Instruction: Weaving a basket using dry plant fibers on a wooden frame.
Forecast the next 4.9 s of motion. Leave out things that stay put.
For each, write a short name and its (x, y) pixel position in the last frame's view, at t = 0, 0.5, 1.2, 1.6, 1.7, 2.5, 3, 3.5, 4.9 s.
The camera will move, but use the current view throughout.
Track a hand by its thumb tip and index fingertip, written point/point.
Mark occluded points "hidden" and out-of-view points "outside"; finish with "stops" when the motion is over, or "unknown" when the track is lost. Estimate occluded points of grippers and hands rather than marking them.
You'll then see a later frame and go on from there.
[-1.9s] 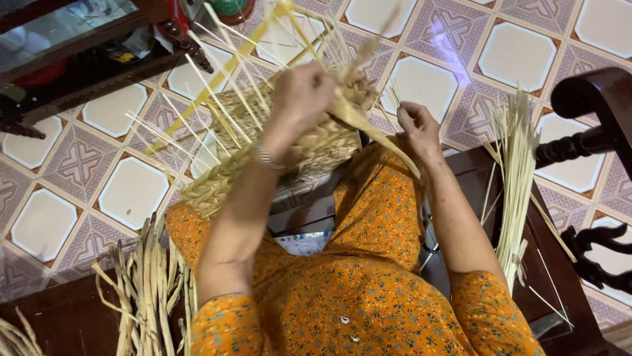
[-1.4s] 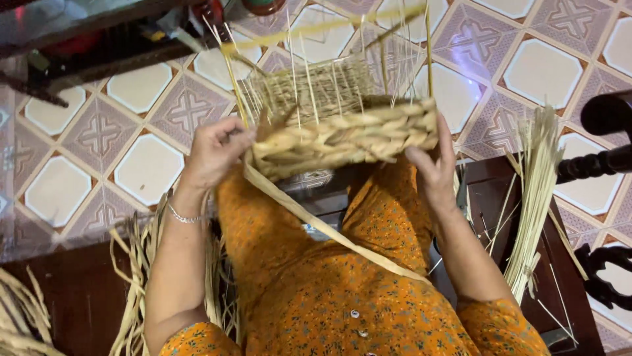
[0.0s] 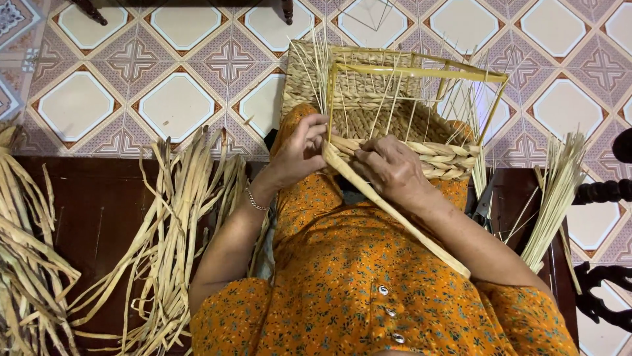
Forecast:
partly woven basket on yellow frame: (410, 121) (401, 125) (387, 125) (382, 121) (381, 121) (382, 122) (387, 115) (379, 115) (422, 132)
long dried plant fiber strand: hidden hidden hidden (154, 224) (132, 238) (123, 291) (137, 267) (144, 223) (382, 141)
left hand: (326, 160)/(325, 120) (311, 167)/(324, 147) (172, 195)/(159, 198) (163, 208)/(163, 208) (152, 226)/(144, 225) (157, 192)/(143, 194) (153, 203)/(136, 202) (151, 178)/(158, 177) (269, 223)/(277, 217)
right hand: (355, 165)/(360, 154) (358, 157)/(365, 152) (365, 148)/(375, 151) (363, 149)/(370, 149) (363, 149)/(369, 149) (369, 142)/(378, 147) (374, 142)/(382, 143) (369, 157)/(371, 140) (471, 28)/(459, 11)

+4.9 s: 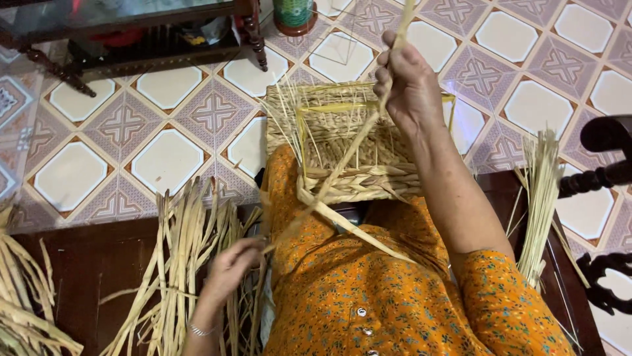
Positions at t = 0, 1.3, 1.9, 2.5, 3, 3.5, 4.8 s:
partly woven basket on yellow frame: (367, 148) (367, 148) (370, 138) (369, 143) (366, 146) (362, 147) (366, 134)
long dried plant fiber strand: (346, 158) (336, 162) (456, 188) (387, 174) (389, 174) (385, 177) (403, 160)
left hand: (256, 253)/(264, 246) (319, 194)/(327, 193) (297, 157)/(301, 145) (307, 163)/(310, 154) (304, 168)/(310, 167) (307, 172)/(302, 180) (323, 177)/(313, 142)
right hand: (401, 49)/(389, 36) (361, 127)/(337, 121) (502, 116)/(500, 129) (325, 158)/(326, 153) (313, 177)/(312, 173) (315, 214)/(321, 201) (360, 156)/(376, 158)

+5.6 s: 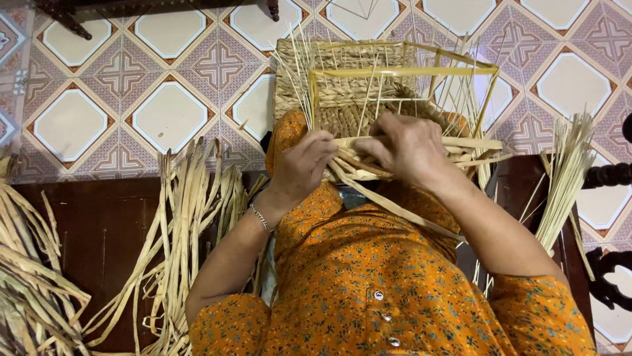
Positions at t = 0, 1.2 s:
long dried plant fiber strand: (415, 145) (440, 159)
left hand: (335, 153)/(333, 144) (346, 143)/(355, 136)
right hand: (361, 138)/(379, 134) (383, 158)/(386, 146)

